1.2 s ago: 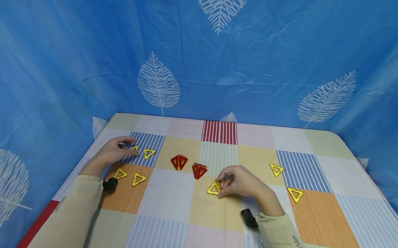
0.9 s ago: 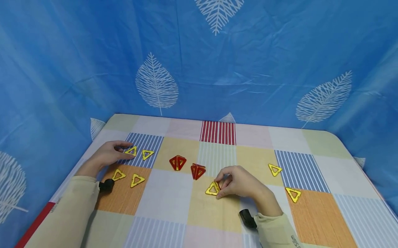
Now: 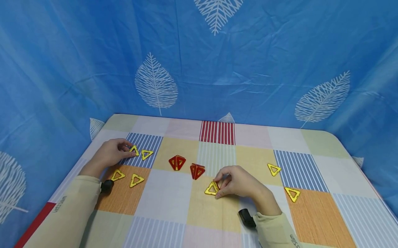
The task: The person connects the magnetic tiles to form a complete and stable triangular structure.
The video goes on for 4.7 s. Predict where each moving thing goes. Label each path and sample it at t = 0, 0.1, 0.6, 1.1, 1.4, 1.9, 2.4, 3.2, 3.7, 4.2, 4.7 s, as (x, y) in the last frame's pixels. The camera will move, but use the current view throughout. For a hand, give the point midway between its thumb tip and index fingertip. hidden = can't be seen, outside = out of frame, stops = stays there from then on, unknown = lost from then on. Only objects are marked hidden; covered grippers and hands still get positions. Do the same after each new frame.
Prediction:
yellow magnetic triangle tile: (134, 151) (134, 151) (134, 151) (136, 152) (136, 152) (136, 151) (140, 148) (143, 151) (145, 151) (154, 148) (174, 159)
left hand: (133, 151) (134, 151) (133, 152) (133, 154) (136, 152) (137, 152) (140, 149) (150, 153) (150, 154) (158, 151) (179, 159)

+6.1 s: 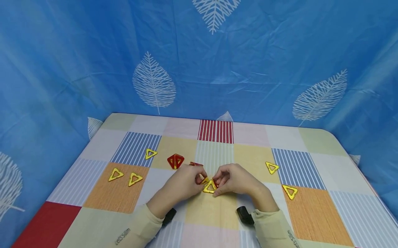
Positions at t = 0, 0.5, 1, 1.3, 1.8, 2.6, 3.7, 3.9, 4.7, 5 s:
yellow magnetic triangle tile: (205, 180) (208, 183) (208, 183) (207, 183) (207, 184) (210, 190) stops
left hand: (206, 183) (210, 188) stops
right hand: (215, 190) (216, 190) (214, 190) (214, 190) (217, 191) (221, 186) (267, 165) (275, 165) (276, 171) (274, 170)

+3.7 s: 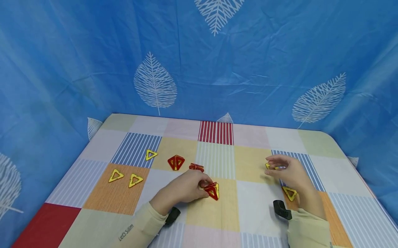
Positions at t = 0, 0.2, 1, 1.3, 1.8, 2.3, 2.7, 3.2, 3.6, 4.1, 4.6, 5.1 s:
yellow magnetic triangle tile: (271, 167) (271, 167) (272, 169) (271, 167) (270, 167) (259, 168) (248, 175) (236, 183) (225, 190) (218, 190) (217, 189) hidden
right hand: (267, 166) (275, 166) (276, 172) (274, 171) (272, 166) (261, 169) (250, 175) (238, 185) (228, 193) (221, 194) (219, 193) (216, 191)

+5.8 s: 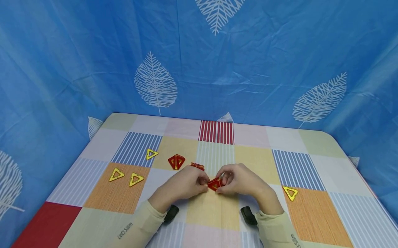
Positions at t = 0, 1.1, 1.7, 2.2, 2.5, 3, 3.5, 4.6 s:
joined yellow and red magnetic triangle tiles: (215, 184) (229, 167) (236, 163) stops
yellow magnetic triangle tile: (151, 154) (151, 154) (151, 154) (152, 153) (152, 153) (170, 146) (203, 173) (212, 197)
left hand: (210, 188) (159, 146) (150, 152) (151, 154) (151, 154) (169, 147) (203, 175) (211, 199)
right hand: (218, 188) (232, 168) (240, 163) (240, 163) (240, 163) (240, 163) (240, 163) (243, 162)

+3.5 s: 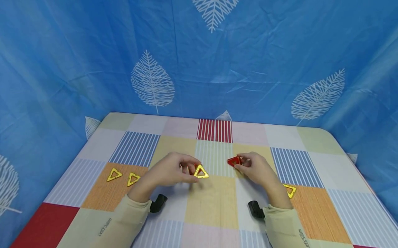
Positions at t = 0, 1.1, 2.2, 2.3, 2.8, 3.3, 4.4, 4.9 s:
yellow magnetic triangle tile: (201, 172) (210, 196) (210, 197) (210, 197) (210, 197) (210, 197) (210, 194) (210, 190)
yellow magnetic triangle tile: (290, 191) (290, 191) (290, 191) (290, 191) (288, 187) (287, 184) (266, 181) (239, 179)
left hand: (201, 174) (209, 198) (210, 198) (210, 198) (210, 198) (210, 197) (212, 196) (211, 190)
right hand: (238, 161) (241, 160) (291, 187) (291, 188) (289, 187) (287, 184) (264, 184) (238, 183)

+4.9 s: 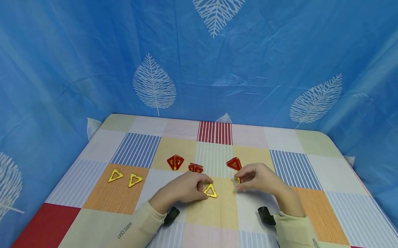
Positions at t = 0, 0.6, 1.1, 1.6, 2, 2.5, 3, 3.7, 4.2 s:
yellow magnetic triangle tile: (239, 180) (220, 184) (213, 187) stops
yellow magnetic triangle tile: (115, 176) (115, 176) (115, 176) (115, 176) (115, 176) (115, 176) (115, 176) (125, 171) (129, 170)
left hand: (211, 192) (210, 191) (209, 192) (205, 194) (182, 171) (133, 163) (115, 172) (122, 171) (129, 169)
right hand: (238, 185) (217, 190) (213, 192) stops

